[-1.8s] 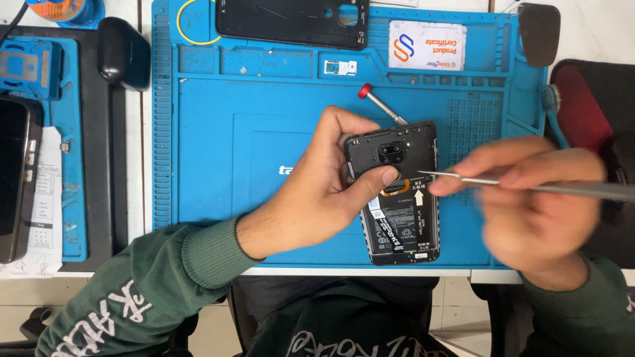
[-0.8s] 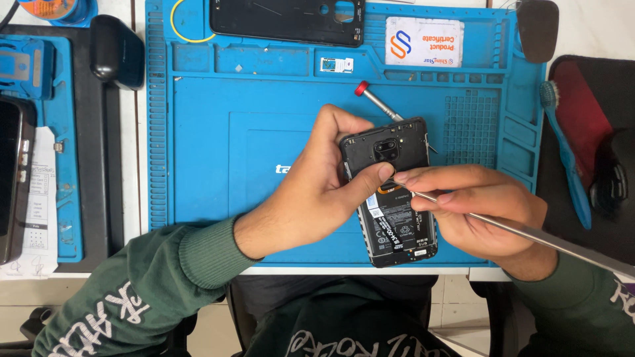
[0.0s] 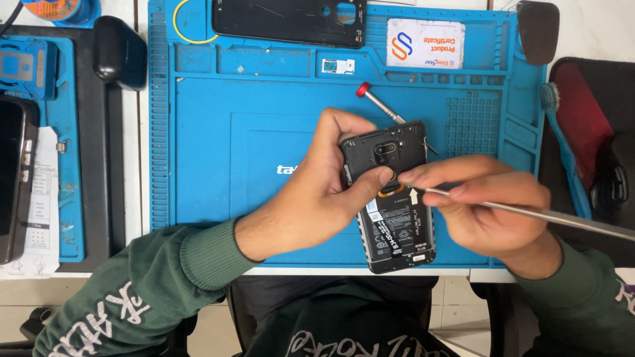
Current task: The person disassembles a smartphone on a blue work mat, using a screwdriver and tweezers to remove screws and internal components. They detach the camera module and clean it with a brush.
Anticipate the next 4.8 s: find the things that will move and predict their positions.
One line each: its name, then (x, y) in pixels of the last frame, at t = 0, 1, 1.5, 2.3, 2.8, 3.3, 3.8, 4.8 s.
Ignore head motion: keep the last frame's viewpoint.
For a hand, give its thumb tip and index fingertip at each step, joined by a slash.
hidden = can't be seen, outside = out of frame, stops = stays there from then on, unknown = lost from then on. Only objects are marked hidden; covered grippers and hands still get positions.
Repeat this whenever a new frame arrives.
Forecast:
opened black smartphone: (389, 197) (391, 188) (389, 187) (396, 175) (399, 175) (401, 175) (402, 172) (394, 174)
long metal tweezers: (521, 210) (520, 225) (504, 252) (477, 258) (473, 260) (472, 260) (441, 256) (485, 252)
left hand: (385, 175)/(370, 135) (384, 171)/(367, 131) (380, 175)/(360, 137) (382, 172)/(351, 140) (383, 175)/(352, 137) (385, 176)/(353, 143) (388, 183)/(361, 131) (389, 182)/(357, 141)
right hand: (429, 196)/(452, 184) (436, 198)/(470, 184) (422, 208)/(453, 204) (423, 214)/(434, 211) (415, 212)/(427, 209) (417, 218)/(433, 217) (419, 219)/(429, 211) (432, 230)/(430, 209)

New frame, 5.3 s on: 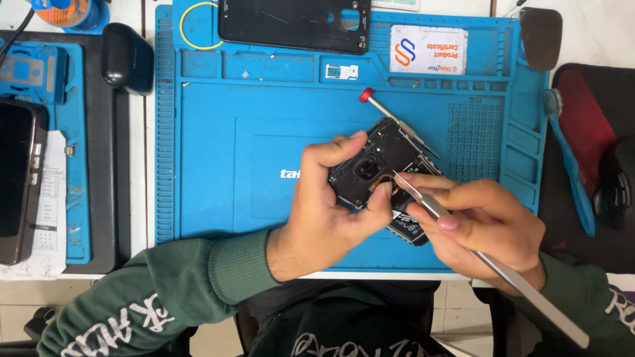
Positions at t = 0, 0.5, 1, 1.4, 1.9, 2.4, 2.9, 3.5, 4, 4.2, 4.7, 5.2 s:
opened black smartphone: (395, 182) (391, 177) (395, 182) (397, 183) (403, 175) (400, 179) (394, 181) (390, 202) stops
long metal tweezers: (486, 258) (448, 254) (482, 266) (475, 270) (479, 269) (474, 269) (535, 230) (552, 139) (488, 96) stops
left hand: (390, 191)/(356, 149) (386, 183)/(350, 138) (391, 193)/(356, 146) (392, 192)/(356, 149) (392, 192)/(355, 161) (394, 200)/(352, 162) (385, 189)/(352, 139) (387, 185)/(405, 140) (385, 178)/(402, 135) (374, 179)/(402, 134) (368, 186)/(407, 136) (393, 204)/(402, 135)
right hand: (420, 214)/(438, 212) (424, 230)/(425, 205) (414, 223)/(442, 218) (417, 232)/(427, 226) (426, 229)/(437, 226) (444, 231)/(436, 208) (470, 207)/(508, 186) (489, 144)/(480, 120) (420, 174)/(430, 150) (393, 192)/(400, 172) (400, 205)/(408, 196) (492, 125)/(502, 102)

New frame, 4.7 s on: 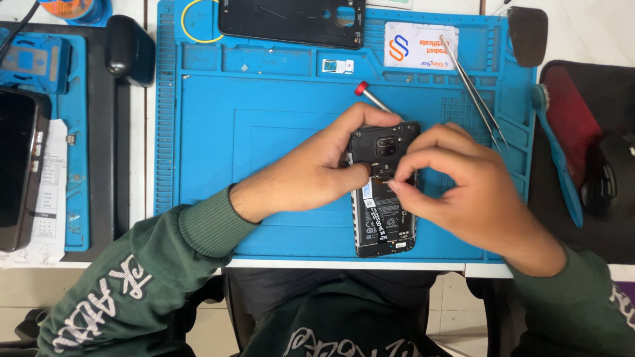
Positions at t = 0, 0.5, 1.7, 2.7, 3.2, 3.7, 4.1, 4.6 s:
silver screwdriver with red cap: (384, 107) (384, 107) (429, 147) (415, 157) (400, 184) (411, 178) (416, 171) (416, 166)
left hand: (362, 173)/(399, 124) (388, 190)/(394, 123) (381, 190)/(378, 118) stops
right hand: (394, 191)/(401, 181) (479, 112)/(487, 90) (412, 160)/(500, 96) (397, 164)/(451, 134) (380, 191)/(415, 187) (389, 191)/(434, 165) (402, 170)/(442, 149) (424, 166)/(449, 144)

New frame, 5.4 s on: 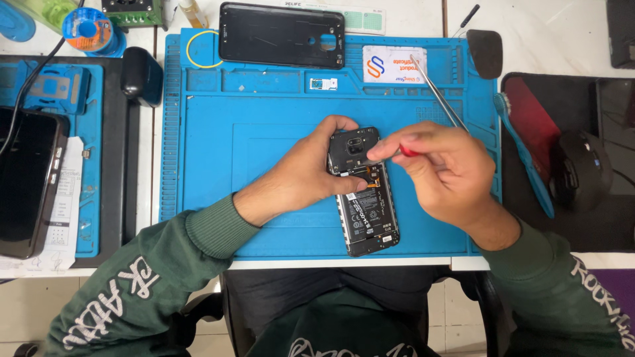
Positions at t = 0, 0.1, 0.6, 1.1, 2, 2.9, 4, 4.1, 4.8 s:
long metal tweezers: (443, 102) (443, 102) (443, 102) (443, 102) (443, 102) (443, 102) (431, 120) stops
silver screwdriver with red cap: (387, 155) (386, 154) (390, 153) (392, 154) (364, 147) (439, 113) hidden hidden (422, 184)
right hand: (397, 157)/(406, 137) (399, 163)/(411, 140) (389, 175)/(418, 138) (392, 164)/(414, 132) (370, 182)/(365, 168) (434, 132)/(422, 122) (409, 147)/(419, 137) stops

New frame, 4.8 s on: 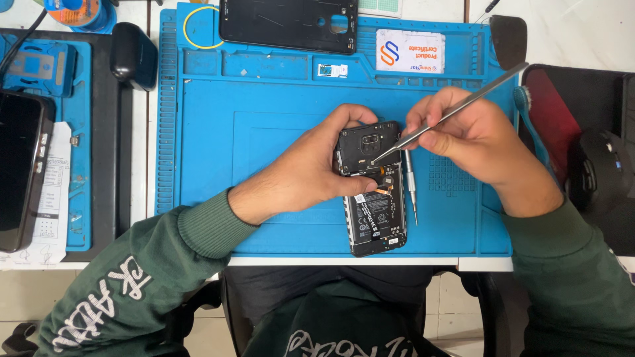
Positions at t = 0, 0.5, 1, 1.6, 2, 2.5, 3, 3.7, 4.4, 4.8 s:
right hand: (425, 138)/(432, 128) (421, 141)/(427, 129) (423, 147)/(430, 136) (425, 143)/(432, 133) (426, 145)/(434, 128) (422, 143)/(430, 127) (426, 132)/(428, 112) (423, 146)/(439, 129) (420, 145)/(435, 129) (418, 144)/(429, 131)

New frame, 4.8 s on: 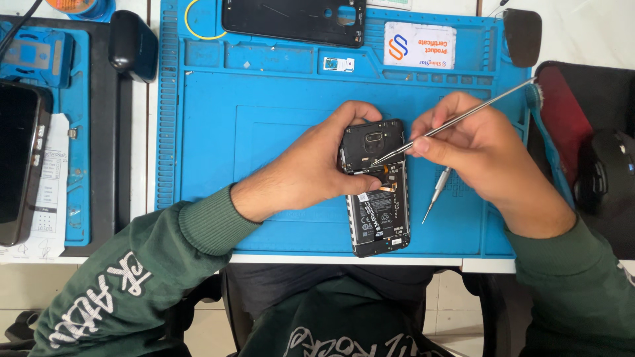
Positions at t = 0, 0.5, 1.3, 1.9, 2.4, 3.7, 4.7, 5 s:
long metal tweezers: (452, 123) (434, 129) (431, 28) (506, 92) (499, 113) (561, 158) (559, 114) (563, 148)
left hand: (378, 189)/(381, 122) (376, 191)/(381, 122) (377, 192)/(381, 131) (365, 181)/(382, 127) (368, 164)/(380, 123) (382, 195)/(385, 124) (381, 202)/(391, 130) (383, 205)/(394, 133)
right hand: (424, 143)/(437, 130) (423, 141)/(424, 131) (391, 45)/(406, 31) (496, 119)/(504, 87) (499, 124)/(524, 102) (474, 152)/(517, 135) (483, 128)/(519, 113) (490, 150)/(526, 127)

